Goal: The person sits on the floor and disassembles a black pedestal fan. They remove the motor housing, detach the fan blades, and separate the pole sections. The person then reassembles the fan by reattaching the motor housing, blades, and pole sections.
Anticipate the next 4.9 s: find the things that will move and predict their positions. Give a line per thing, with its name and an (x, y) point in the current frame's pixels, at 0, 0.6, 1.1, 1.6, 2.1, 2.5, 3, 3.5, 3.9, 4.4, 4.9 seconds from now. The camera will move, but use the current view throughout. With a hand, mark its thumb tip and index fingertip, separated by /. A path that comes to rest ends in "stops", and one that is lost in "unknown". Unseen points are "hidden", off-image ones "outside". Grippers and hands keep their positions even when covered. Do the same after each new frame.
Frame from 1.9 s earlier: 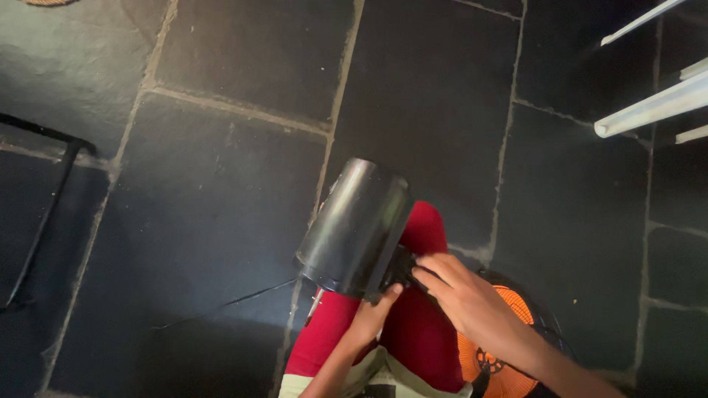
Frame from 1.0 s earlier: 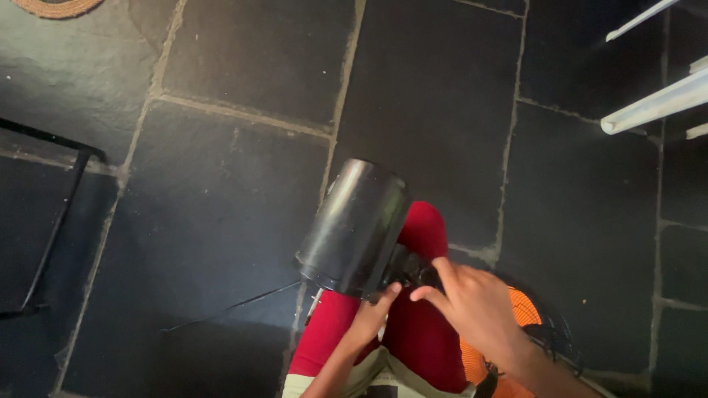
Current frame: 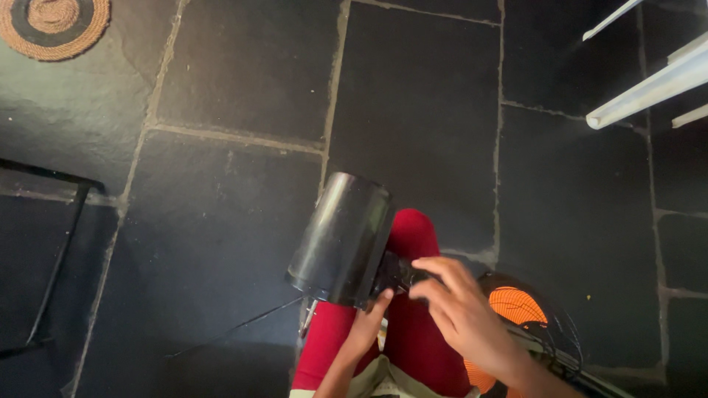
black fan motor and pole assembly: (387, 271) (384, 269) (382, 270) (386, 282) (385, 294) (387, 292) (393, 314) (397, 326) (393, 344) (399, 341) (393, 357)
black knob bolt: (419, 276) (418, 282) (417, 279) (465, 275) (442, 299) (441, 304) (444, 332) (443, 347) (455, 344) (454, 330) (442, 357)
left hand: (388, 294)/(388, 284) (386, 292)/(389, 284) (384, 294)/(384, 282) (377, 302)/(378, 291) (372, 308)/(372, 285) (364, 299)/(365, 293) (375, 327)/(382, 299) (372, 331)/(380, 312) (371, 333)/(381, 346) (376, 331)/(399, 342) (376, 333)/(415, 339)
right hand: (422, 297)/(422, 294) (420, 298)/(419, 302) (424, 298)/(407, 278) (468, 277)/(457, 264) (435, 303)/(441, 291) (431, 308)/(446, 296) (429, 334)/(452, 327) (429, 342)/(452, 336) (443, 345)/(460, 335) (442, 330)/(457, 318) (433, 357)/(445, 342)

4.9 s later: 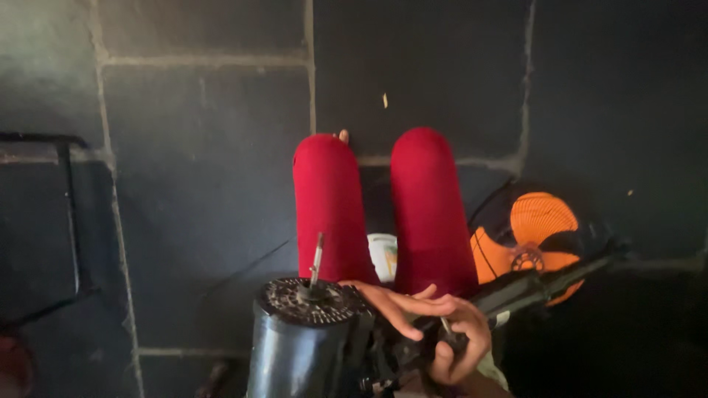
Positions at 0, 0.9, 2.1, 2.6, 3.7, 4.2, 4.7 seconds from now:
black fan motor and pole assembly: (393, 348) (385, 306) (358, 254) (362, 253) (379, 294) (386, 292) (357, 279)
black knob bolt: (454, 337) (429, 257) (443, 266) (424, 251) (440, 247) (441, 241) hidden
left hand: (369, 329)/(415, 332) (355, 319)/(390, 290) (339, 265)/(351, 247) (353, 270)/(351, 240) (294, 321)/(248, 226) (294, 319)/(250, 225) (255, 283)/(229, 197)
right hand: (442, 339)/(458, 318) (432, 261)/(431, 254) (431, 268)/(428, 260) (408, 304)/(394, 241) (456, 314)/(415, 253) (469, 303)/(416, 248) (426, 294)/(382, 241)

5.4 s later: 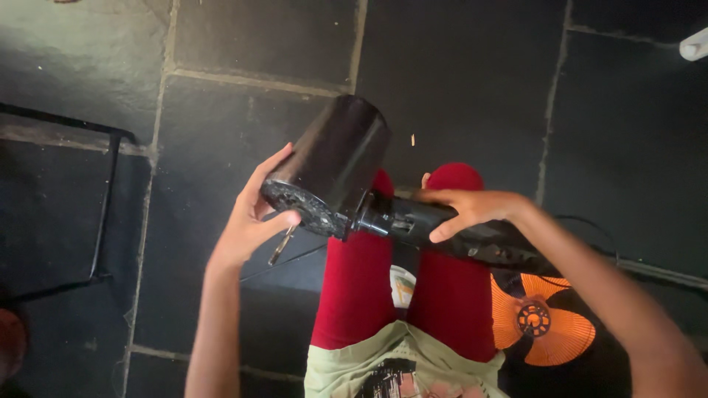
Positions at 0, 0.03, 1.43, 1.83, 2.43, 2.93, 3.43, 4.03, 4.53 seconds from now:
black fan motor and pole assembly: (383, 216) (382, 215) (376, 213) (378, 209) (384, 200) (389, 211) (396, 216) (387, 208) (391, 212)
left hand: (300, 214)/(286, 148) (301, 212)/(284, 149) (288, 194)/(279, 181) (299, 193)/(290, 179) (302, 187)/(331, 181) (274, 179)/(289, 167) (270, 188)/(280, 175) (286, 193)/(308, 183) (291, 199)/(305, 189)
right hand: (437, 240)/(415, 207) (436, 238)/(415, 206) (447, 206)/(455, 193) (453, 213)/(453, 205) (450, 247)/(447, 198) (444, 247)/(444, 202) (442, 244)/(439, 205) (446, 243)/(441, 203) (450, 247)/(447, 209)

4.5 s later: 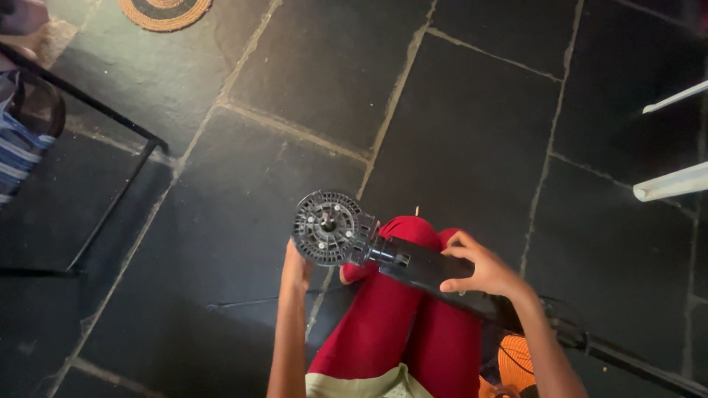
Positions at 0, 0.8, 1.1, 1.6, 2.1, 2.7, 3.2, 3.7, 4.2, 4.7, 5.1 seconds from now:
black fan motor and pole assembly: (392, 254) (391, 266) (389, 265) (385, 268) (386, 282) (388, 284) (395, 280) (395, 282) (396, 280) (399, 287) (398, 287)
black knob bolt: hidden hidden hidden hidden (462, 272) (467, 294) (473, 302) (473, 300) (476, 300) (491, 305) (478, 297)
left hand: (304, 225)/(316, 220) (296, 234)/(305, 223) (294, 239)/(305, 232) (296, 238)/(306, 229) (300, 229)/(307, 206) (311, 239)/(313, 218) (322, 235)/(325, 213) (322, 234)/(327, 213) (328, 231)/(328, 211) (330, 234)/(331, 213) (333, 231)/(334, 209)
right hand: (443, 291)/(442, 260) (436, 299)/(435, 267) (444, 300)/(441, 267) (435, 302)/(439, 268) (430, 317)/(439, 273) (435, 317)/(449, 281) (434, 314)/(458, 288) (438, 319)/(458, 287) (436, 319)/(459, 287) (476, 308)/(477, 288) (465, 302)/(469, 282)

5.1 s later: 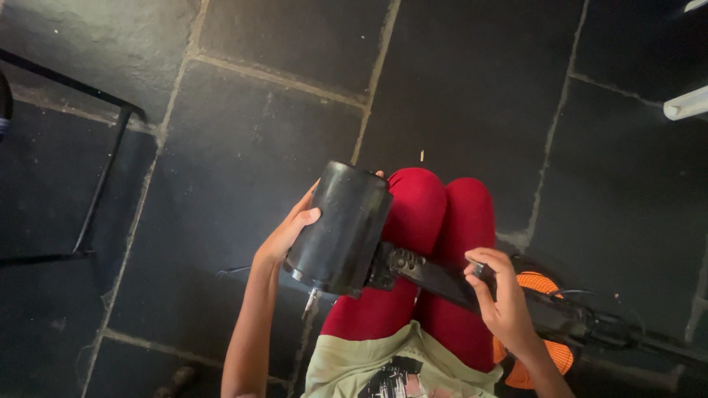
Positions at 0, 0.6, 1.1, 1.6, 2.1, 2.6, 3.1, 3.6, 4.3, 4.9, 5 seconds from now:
black knob bolt: (482, 271) (460, 280) (458, 275) (458, 275) (455, 279) (445, 277) (412, 274) (408, 269) (415, 271) (415, 262) (412, 269)
right hand: (468, 277)/(473, 255) (448, 286)/(453, 261) (448, 284)/(451, 259) (445, 287)/(447, 260) (446, 290)/(446, 262) (442, 290)/(435, 264) (418, 287)/(400, 270) (427, 281)/(399, 266) (403, 296)/(412, 242) (399, 267)/(429, 274) (407, 286)/(414, 268)

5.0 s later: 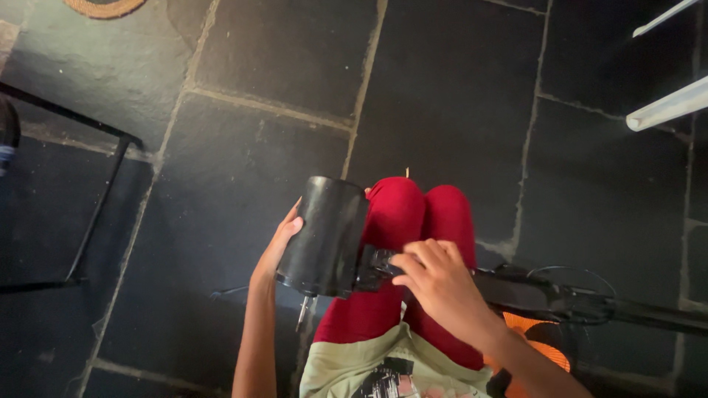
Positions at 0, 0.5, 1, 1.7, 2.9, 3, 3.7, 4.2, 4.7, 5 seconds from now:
right hand: (395, 283)/(400, 266) (396, 273)/(404, 264) (406, 261)/(423, 263) (381, 270)/(409, 264) (386, 279)/(404, 256) (383, 272)/(399, 256) (385, 270)/(397, 254) (407, 273)/(384, 263) (393, 263)/(405, 256) (402, 265)/(395, 251)

